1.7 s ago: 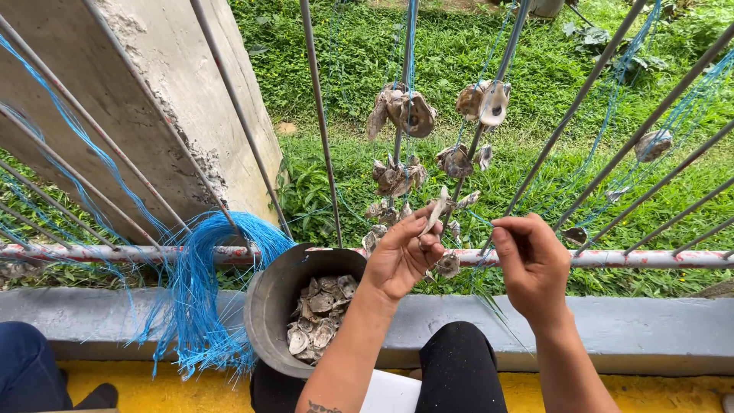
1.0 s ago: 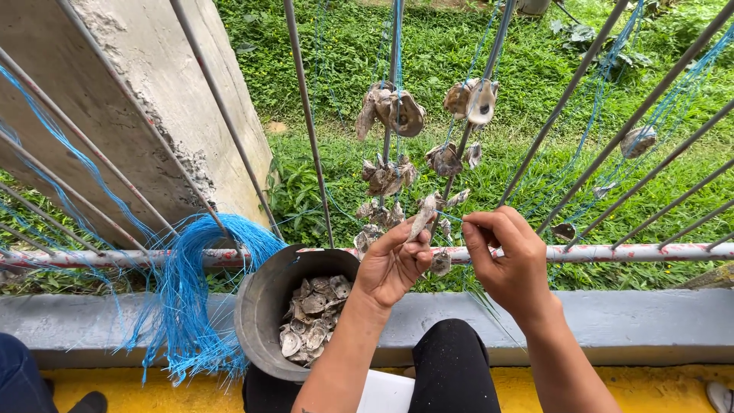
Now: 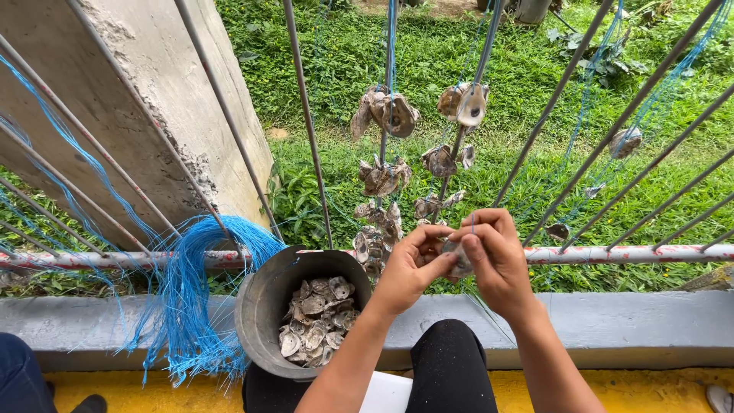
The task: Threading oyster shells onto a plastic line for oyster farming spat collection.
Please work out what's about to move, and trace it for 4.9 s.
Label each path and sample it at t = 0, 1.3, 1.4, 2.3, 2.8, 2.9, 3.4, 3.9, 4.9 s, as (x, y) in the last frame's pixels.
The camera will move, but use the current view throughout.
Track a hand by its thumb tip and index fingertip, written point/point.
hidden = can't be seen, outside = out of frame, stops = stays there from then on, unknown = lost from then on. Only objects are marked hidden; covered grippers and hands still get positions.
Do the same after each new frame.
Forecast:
large oval oyster shell: (458, 257) (446, 229) (452, 214) (456, 177) (457, 184) (457, 184) (451, 184) (451, 186) (459, 197)
single blue plastic line: (456, 233) (491, 329) (485, 325) (474, 330) (466, 258) (464, 259) (458, 209) (460, 210) (445, 286)
left hand: (454, 256)/(454, 234) (456, 231)/(448, 220) (461, 215)/(453, 205) (463, 180)/(458, 176) (469, 189)/(464, 184) (467, 190)/(461, 184) (462, 190)/(457, 178) (461, 185)/(455, 180) (466, 183)/(451, 181)
right hand: (459, 243)/(455, 237) outside/(537, 403) outside/(509, 404) (548, 395)/(540, 380) (521, 199)/(512, 187) (498, 170)/(490, 155) (474, 153)/(463, 149) (482, 164)/(462, 156) (437, 373)/(429, 391)

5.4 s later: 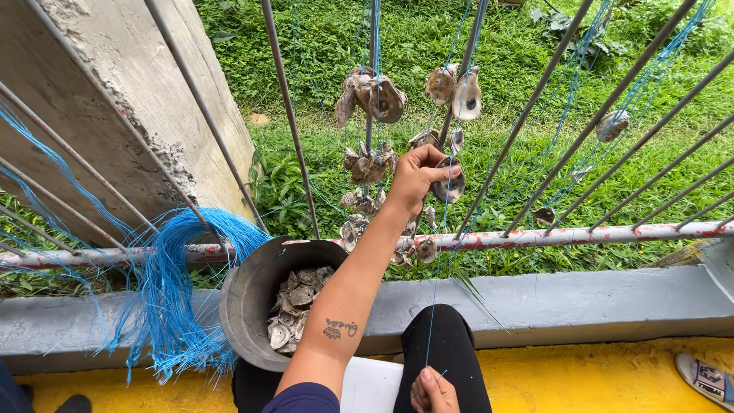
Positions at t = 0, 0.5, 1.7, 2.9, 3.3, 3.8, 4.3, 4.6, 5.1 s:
large oval oyster shell: (448, 182) (432, 143) stops
single blue plastic line: (436, 281) (454, 280) (448, 288) (434, 286) (425, 292) (430, 290) (436, 291) (437, 290) (424, 290)
left hand: (456, 169)/(448, 164) (449, 208)/(437, 178) (288, 313)/(273, 319) (281, 309)/(279, 303) (280, 302)/(282, 298) (288, 305)/(286, 298) (289, 304)/(287, 291) (292, 296)/(290, 288) (306, 229)/(301, 218)
right hand: (426, 368)/(427, 391) (448, 342)/(438, 354) (515, 331)/(496, 330) (476, 341)/(460, 343) (469, 338)/(452, 339) (464, 337)/(447, 339) (462, 340)/(446, 342) (464, 339)/(448, 341) (466, 326)/(451, 326)

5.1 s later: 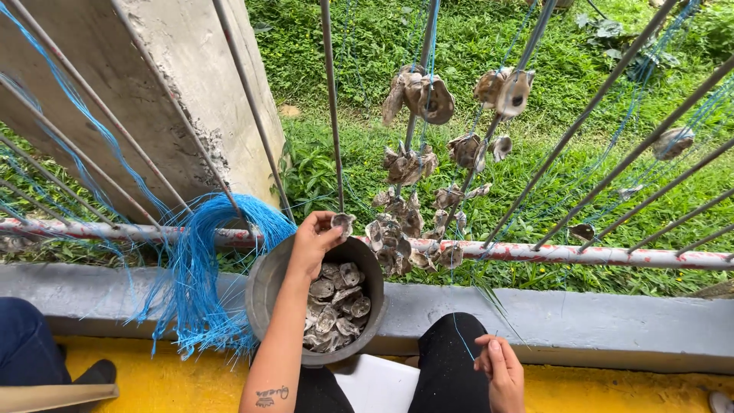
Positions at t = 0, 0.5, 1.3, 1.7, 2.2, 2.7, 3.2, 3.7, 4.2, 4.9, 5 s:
small round oyster shell: (342, 225) (364, 221) (421, 222) (427, 223) (454, 223) (478, 228) (494, 239) (492, 253) (484, 276) (468, 266) (473, 266)
single blue plastic line: (452, 301) (449, 302) (445, 246) (442, 245) (466, 238) (487, 243) (498, 266) (499, 267) (490, 283) (531, 332) (530, 338)
left hand: (339, 228)/(335, 216) (363, 233)/(356, 211) (401, 226)/(415, 233) (406, 228)/(422, 235) (435, 230)/(442, 232) (476, 238)/(467, 221) (502, 256)/(477, 230) (507, 276)/(495, 231) (497, 284)/(491, 272) (483, 276)/(473, 264) (484, 274)/(472, 265)
right hand: (495, 343)/(478, 341) (484, 312)/(478, 310) (448, 247)/(451, 241) (445, 243)/(449, 239) (470, 242)/(474, 238) (493, 242)/(495, 240) (501, 260)/(508, 219) (484, 254)/(486, 248) (492, 295)/(495, 286) (639, 401)/(636, 394) (626, 410)/(627, 403)

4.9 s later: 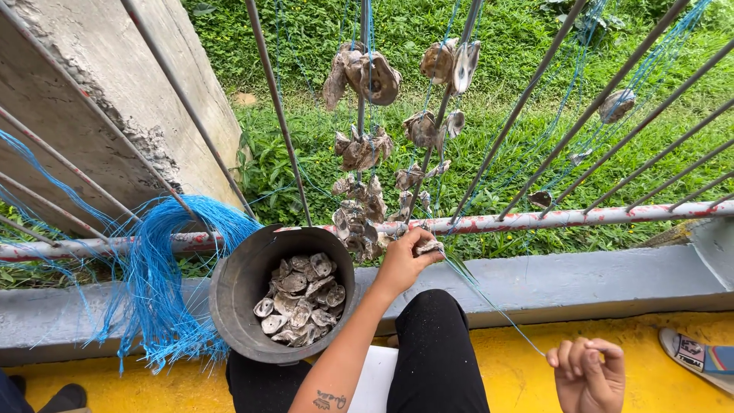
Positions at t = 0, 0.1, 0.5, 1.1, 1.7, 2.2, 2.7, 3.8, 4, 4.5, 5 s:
small round oyster shell: (428, 248) (432, 248) (431, 221) (422, 229) (413, 230) (418, 229) (421, 229) (423, 227) (422, 206) stops
single blue plastic line: (493, 304) (493, 310) (477, 296) (491, 288) (425, 215) (440, 218) (425, 273) (419, 288) (393, 321) (422, 275) (447, 275)
left hand: (443, 256)/(433, 246) (444, 254)/(432, 247) (442, 228)/(443, 206) (432, 234)/(429, 222) (417, 236)/(414, 223) (425, 235)/(421, 223) (427, 234)/(424, 222) (431, 229)/(427, 222) (407, 233)/(392, 197) (270, 303)/(268, 297) (269, 275)/(263, 288)
right hand: (592, 356)/(589, 349) (583, 366)/(582, 359) (560, 374)/(557, 364) (599, 291)/(602, 280) (436, 205)/(415, 187) (457, 216)/(437, 202) (407, 364)/(397, 354) (417, 363)/(405, 373) (438, 300)/(423, 304) (481, 286)/(463, 285) (520, 330)/(505, 328)

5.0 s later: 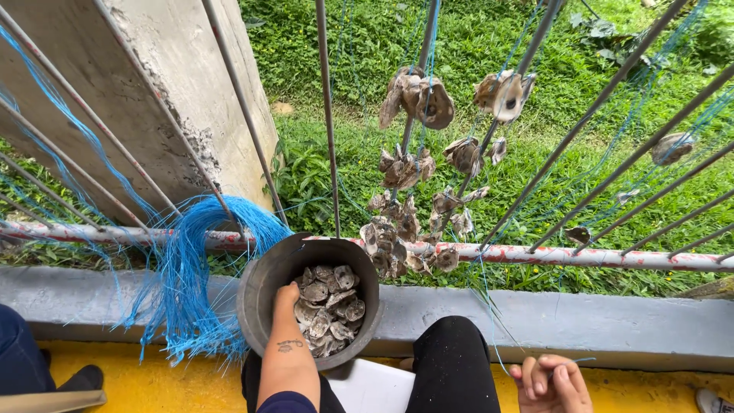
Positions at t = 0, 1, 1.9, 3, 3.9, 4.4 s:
single blue plastic line: (486, 301) (475, 309) (467, 310) (474, 308) stops
left hand: (296, 276)/(289, 288) (308, 295)/(296, 305) (304, 287)/(306, 297) (321, 309)/(302, 300) (327, 294)/(313, 278) (344, 288)/(338, 267)
right hand: (563, 369)/(547, 365) (519, 382)/(502, 376) (508, 375)/(493, 370) stops

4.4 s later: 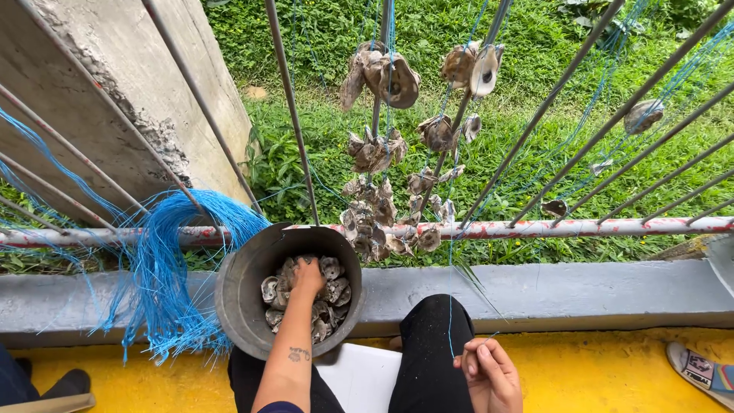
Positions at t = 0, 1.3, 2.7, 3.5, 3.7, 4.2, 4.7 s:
elongated oyster shell: hidden (310, 242) (421, 236) (432, 244) (435, 248) (435, 277) (423, 283)
single blue plastic line: (450, 293) (451, 285) (442, 227) (446, 227) (445, 228) (447, 247) (426, 308)
left hand: (324, 278)/(317, 258) (304, 234)/(315, 236) (416, 239)/(418, 221) (427, 246)/(431, 228) (432, 251)/(434, 229) (455, 283)/(451, 270) (427, 287)/(421, 277)
right hand: (485, 349)/(471, 346) (481, 334)/(468, 329) (449, 227)/(449, 224) (461, 231)/(454, 223) (457, 240)/(451, 220) (435, 272)/(435, 263) (416, 366)/(412, 364)

